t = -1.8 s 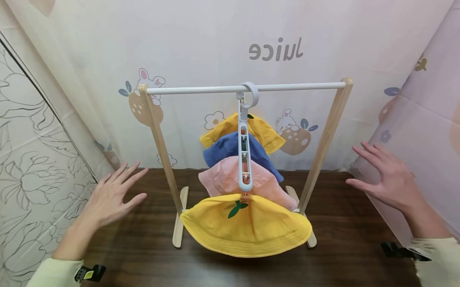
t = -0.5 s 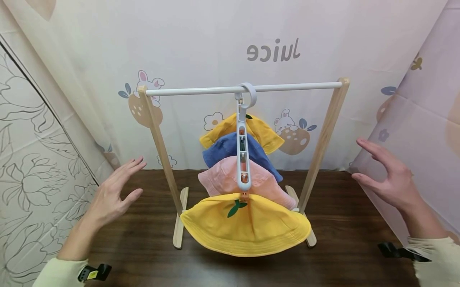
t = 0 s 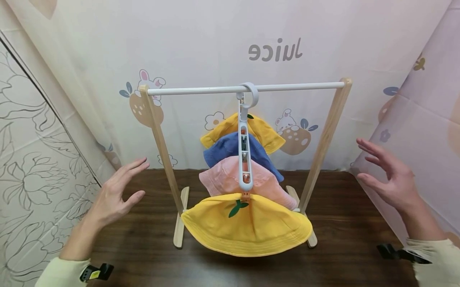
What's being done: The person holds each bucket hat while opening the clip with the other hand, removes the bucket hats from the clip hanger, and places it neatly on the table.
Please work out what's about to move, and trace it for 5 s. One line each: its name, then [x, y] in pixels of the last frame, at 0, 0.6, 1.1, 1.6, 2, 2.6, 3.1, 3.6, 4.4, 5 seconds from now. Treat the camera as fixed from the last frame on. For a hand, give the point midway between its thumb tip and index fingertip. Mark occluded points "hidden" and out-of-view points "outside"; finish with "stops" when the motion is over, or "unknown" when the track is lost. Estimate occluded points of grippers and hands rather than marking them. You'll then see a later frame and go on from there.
left hand: [151, 179] [155, 180] [159, 181] [163, 181] [166, 180] [170, 181] [175, 182] [178, 180] [190, 182] [197, 183]
right hand: [368, 158] [364, 161] [358, 166] [354, 169] [349, 172] [342, 175] [335, 176] [332, 178] [324, 185] [317, 188]

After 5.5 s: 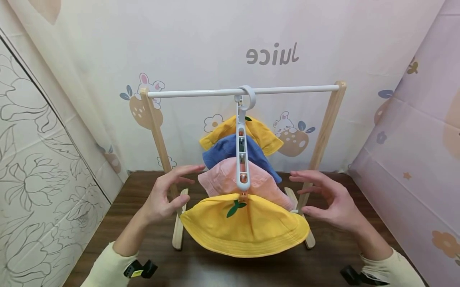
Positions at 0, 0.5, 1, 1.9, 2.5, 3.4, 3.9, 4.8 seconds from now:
yellow bucket hat with green sprout: [245, 226] [245, 226] [245, 226] [245, 226] [245, 226] [241, 228] [239, 228] [234, 227]
left hand: [202, 183] [211, 186] [219, 186] [227, 186] [229, 188] [227, 190] [229, 191] [231, 192]
right hand: [306, 193] [299, 195] [294, 199] [286, 204] [279, 209] [275, 218] [271, 217] [265, 216]

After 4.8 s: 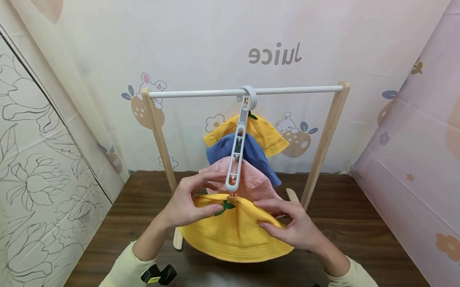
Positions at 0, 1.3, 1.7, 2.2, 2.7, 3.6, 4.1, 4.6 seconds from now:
yellow bucket hat with green sprout: [235, 228] [227, 227] [225, 227] [222, 228] [218, 226] [216, 228] stops
left hand: [233, 193] [224, 190] [223, 189] [220, 189] [215, 185] [212, 187] stops
right hand: [266, 218] [253, 215] [250, 215] [247, 216] [244, 221] [243, 220] stops

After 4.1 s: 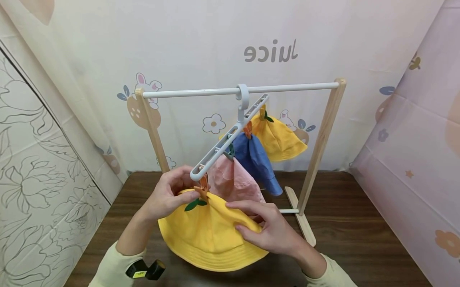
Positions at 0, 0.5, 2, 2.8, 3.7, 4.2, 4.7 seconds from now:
left hand: [208, 187] [206, 186] [205, 187] [204, 185] [200, 181] stops

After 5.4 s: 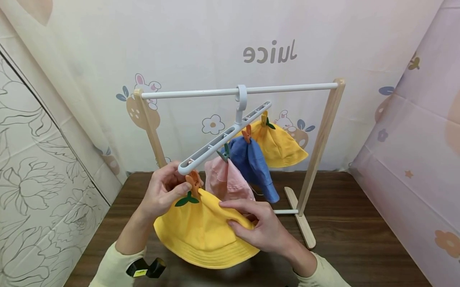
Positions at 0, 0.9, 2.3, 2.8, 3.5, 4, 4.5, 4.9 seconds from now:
yellow bucket hat with green sprout: [206, 228] [208, 228] [209, 229] [209, 229] [208, 230] [210, 238] stops

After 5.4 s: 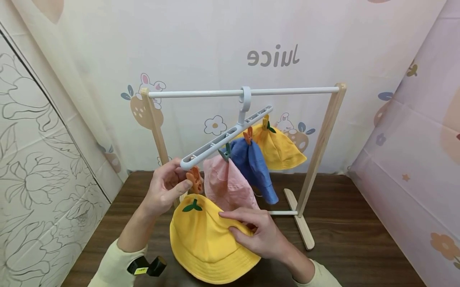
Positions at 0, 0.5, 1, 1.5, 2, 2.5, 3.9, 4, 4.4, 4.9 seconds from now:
yellow bucket hat with green sprout: [213, 238] [214, 241] [213, 241] [216, 243] [221, 246] [231, 246] [260, 243] [263, 242] [273, 241] [283, 244]
left hand: [200, 177] [196, 174] [191, 168] [191, 169] [190, 168] [189, 166] [181, 161] [181, 161] [179, 160] [179, 158]
right hand: [231, 224] [233, 227] [233, 228] [236, 229] [244, 231] [256, 230] [290, 223] [292, 222] [303, 220] [312, 221]

